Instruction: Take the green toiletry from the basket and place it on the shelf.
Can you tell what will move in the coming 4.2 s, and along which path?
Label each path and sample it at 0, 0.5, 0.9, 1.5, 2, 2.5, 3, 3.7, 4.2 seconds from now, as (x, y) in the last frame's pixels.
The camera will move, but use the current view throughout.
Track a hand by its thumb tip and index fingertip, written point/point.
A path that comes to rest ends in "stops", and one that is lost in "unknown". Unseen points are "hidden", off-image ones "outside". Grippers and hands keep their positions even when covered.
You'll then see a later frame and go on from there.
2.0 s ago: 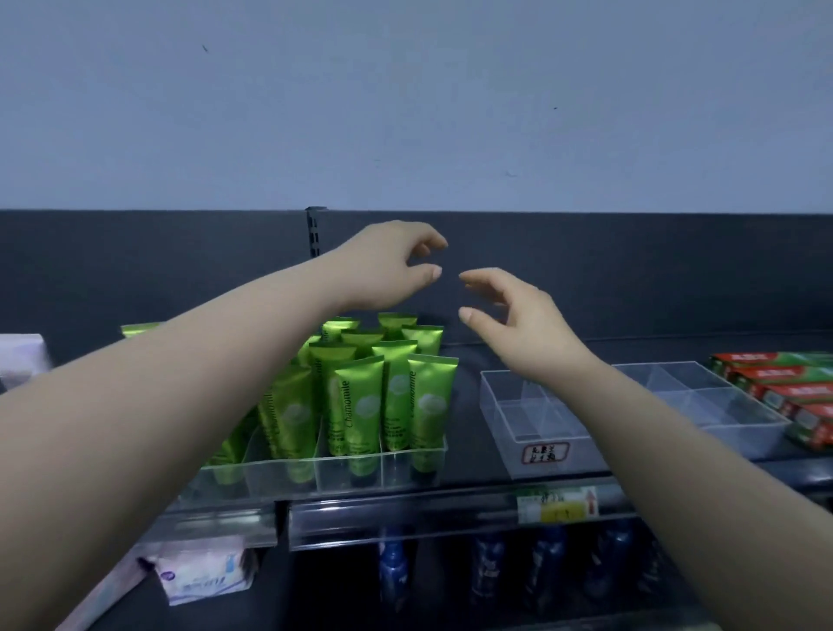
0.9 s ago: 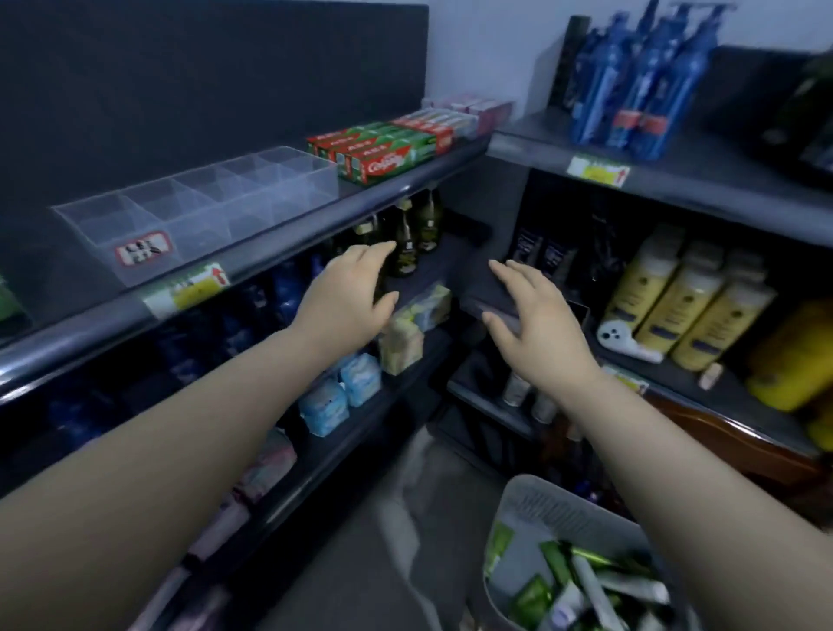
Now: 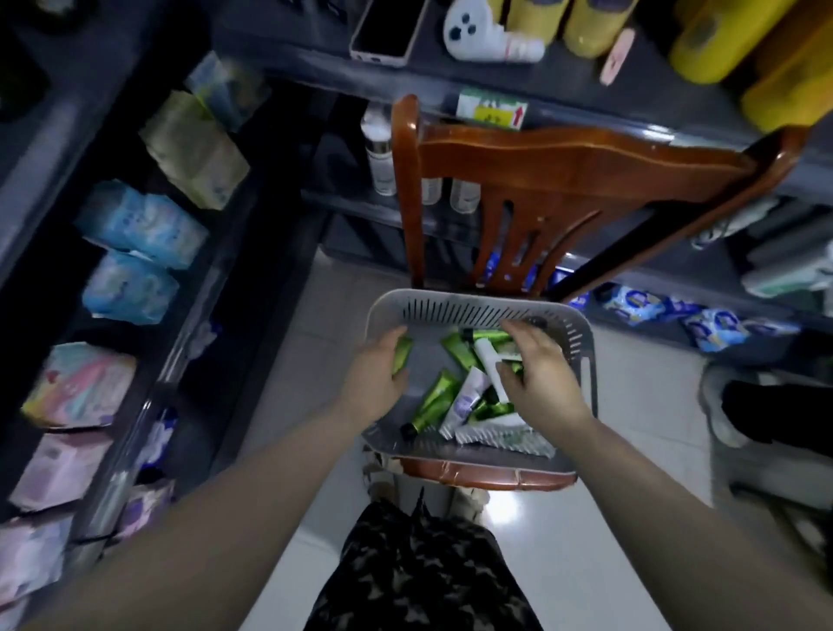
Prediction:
green tube with black cap: (437, 389) (437, 389) (437, 389) (438, 381) (443, 329) (154, 347) hidden hidden hidden
green tube with black cap: (431, 412) (431, 412) (425, 415) (469, 401) (480, 354) (293, 322) hidden hidden hidden
left hand: (406, 367)/(402, 326) (423, 392)/(423, 377) (424, 380)/(426, 372) (432, 390)/(430, 375) (443, 339)/(436, 319) (172, 315)/(141, 306) unknown
right hand: (502, 363)/(502, 319) (458, 401)/(450, 374) (449, 394)/(441, 386) (474, 401)/(475, 393) (485, 340)/(489, 327) (271, 270)/(254, 221) unknown

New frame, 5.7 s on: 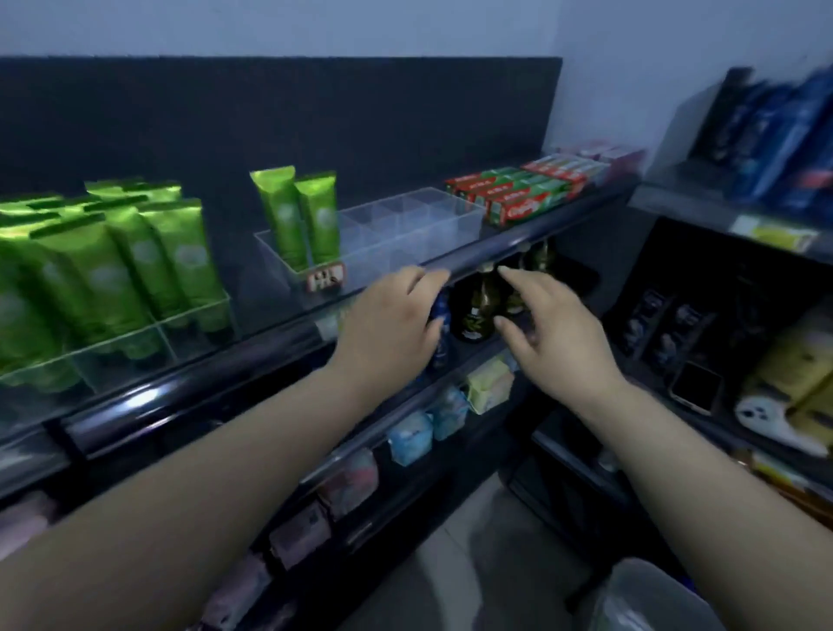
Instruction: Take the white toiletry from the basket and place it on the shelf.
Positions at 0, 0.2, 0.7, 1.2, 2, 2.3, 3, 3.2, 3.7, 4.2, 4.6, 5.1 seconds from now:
white tube with purple label: outside outside outside outside outside outside outside outside (542, 592) outside hidden hidden
white tube with green leaf label: outside outside outside outside outside outside outside outside (614, 572) outside outside hidden
left hand: (438, 317)/(442, 270) (502, 409)/(505, 368) (693, 613)/(690, 565) outside outside outside outside (742, 627)/(743, 604) (533, 557)/(534, 540) outside unknown
right hand: (499, 317)/(504, 267) (584, 421)/(587, 373) outside outside outside outside outside/(796, 628) (763, 610)/(766, 593) (598, 527)/(603, 506) outside outside unknown

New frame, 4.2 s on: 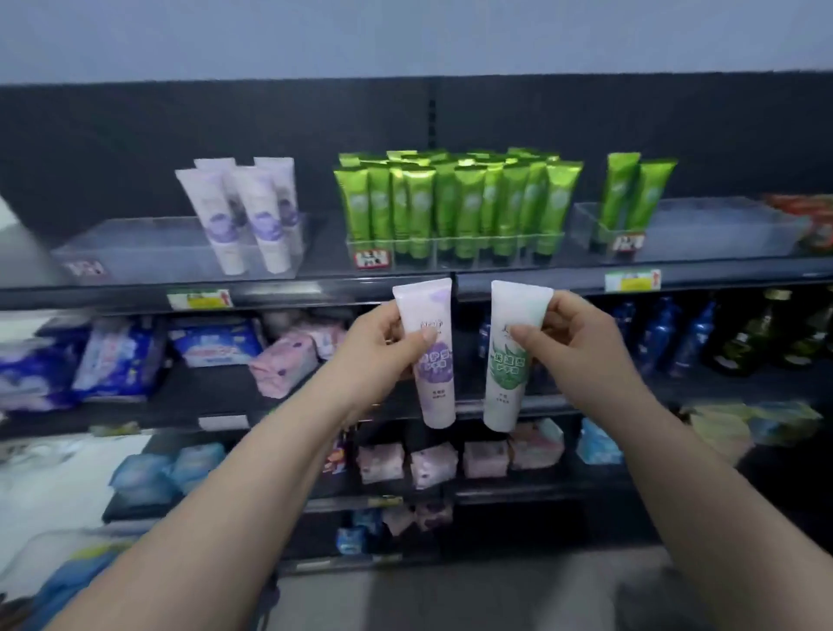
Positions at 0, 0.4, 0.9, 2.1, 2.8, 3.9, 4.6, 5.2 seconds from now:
white tube with purple label: (431, 351) (225, 292) (128, 182) (175, 218) (167, 211) hidden hidden hidden
white tube with green leaf label: (512, 355) (351, 296) (277, 156) (175, 167) stops
left hand: (431, 332)/(439, 323) (222, 277)/(224, 257) (127, 170)/(110, 144) (166, 206)/(169, 197) (158, 174)/(159, 161) (681, 284)/(697, 227) outside outside
right hand: (510, 325)/(513, 309) (353, 276)/(346, 256) (273, 134)/(268, 112) (185, 173)/(181, 162) (184, 147)/(185, 135) (773, 316)/(796, 253) outside outside

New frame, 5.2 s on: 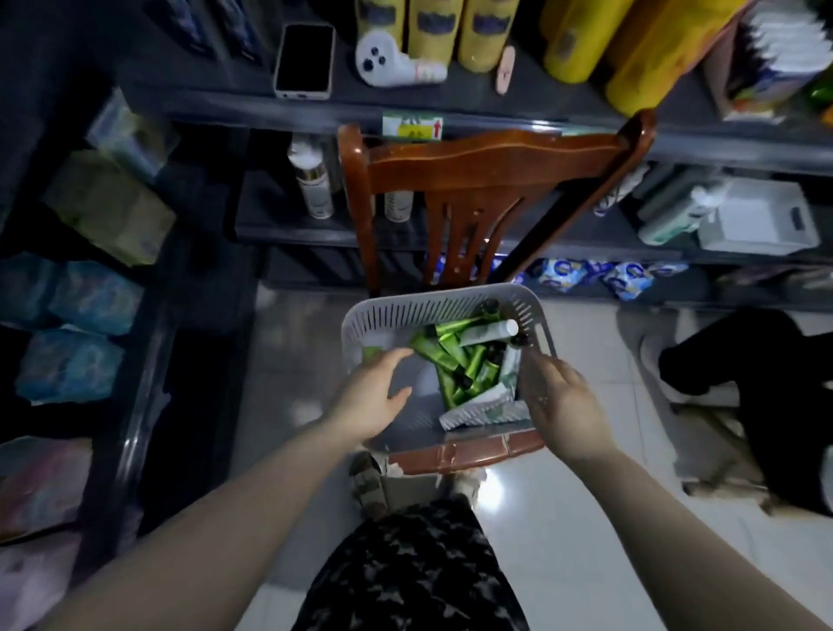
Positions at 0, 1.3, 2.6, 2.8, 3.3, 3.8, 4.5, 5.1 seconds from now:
white tube with green leaf label: (488, 333) (484, 329) (327, 370) (181, 494) hidden hidden hidden hidden
white tube with green leaf label: (475, 406) (458, 374) (256, 449) outside hidden hidden hidden hidden
left hand: (409, 384)/(410, 345) (449, 389)/(449, 383) (281, 450)/(259, 416) outside/(54, 619) unknown
right hand: (533, 402)/(530, 358) (498, 331)/(499, 322) (344, 408)/(323, 383) (198, 536)/(179, 515) unknown

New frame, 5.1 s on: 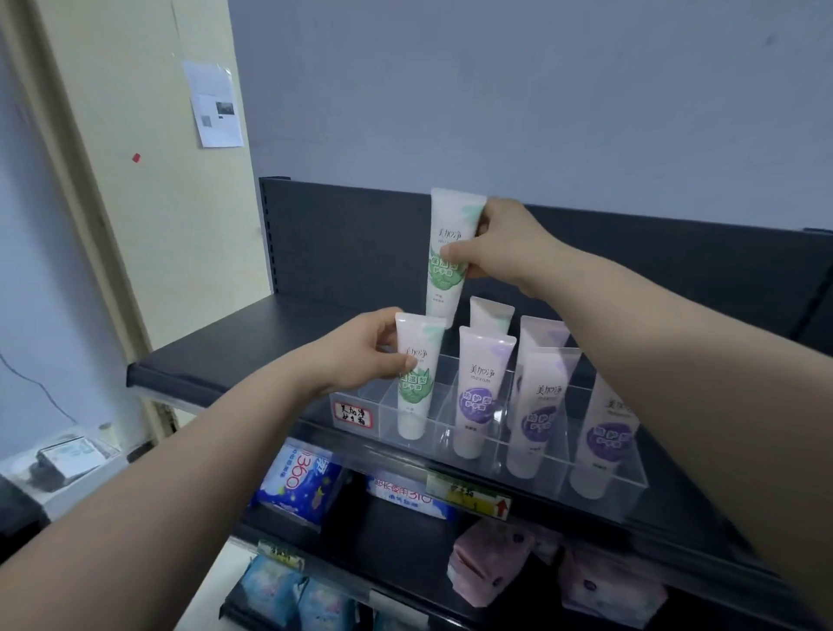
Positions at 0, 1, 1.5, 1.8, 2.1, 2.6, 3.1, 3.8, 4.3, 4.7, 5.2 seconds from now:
white tube with green leaf label: (450, 258) (441, 341) (453, 312) stops
left hand: (416, 363)/(423, 338) (405, 305)/(408, 297) (600, 305)/(604, 242) outside unknown
right hand: (442, 257)/(445, 234) (464, 295)/(451, 295) (641, 288)/(641, 223) outside unknown

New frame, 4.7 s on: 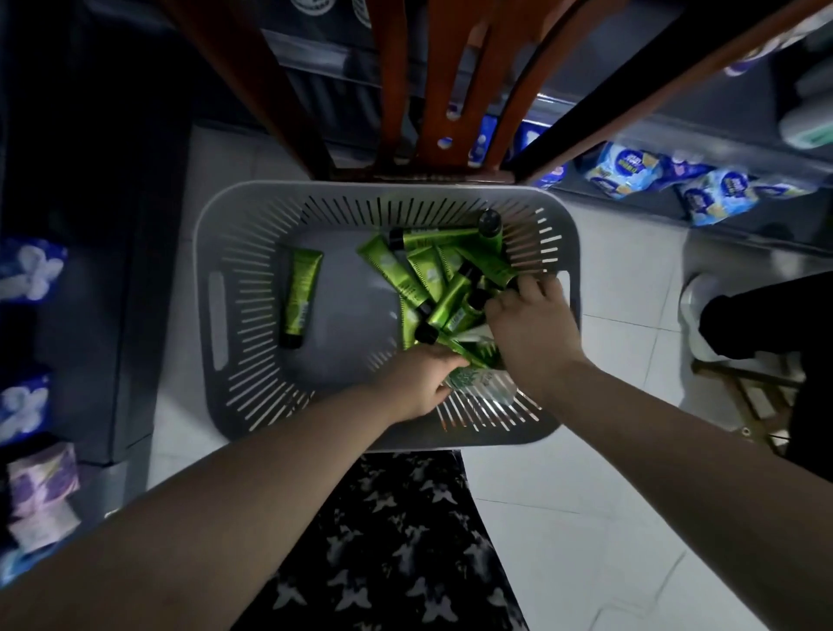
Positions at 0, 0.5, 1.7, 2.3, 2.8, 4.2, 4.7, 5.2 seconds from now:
white tube with green leaf label: (479, 334) (493, 288) hidden hidden hidden hidden hidden hidden
white tube with green leaf label: (476, 381) (489, 376) outside hidden hidden hidden hidden hidden
left hand: (452, 386)/(469, 353) (485, 375)/(483, 352) unknown
right hand: (516, 339)/(505, 309) (509, 308)/(511, 286) unknown

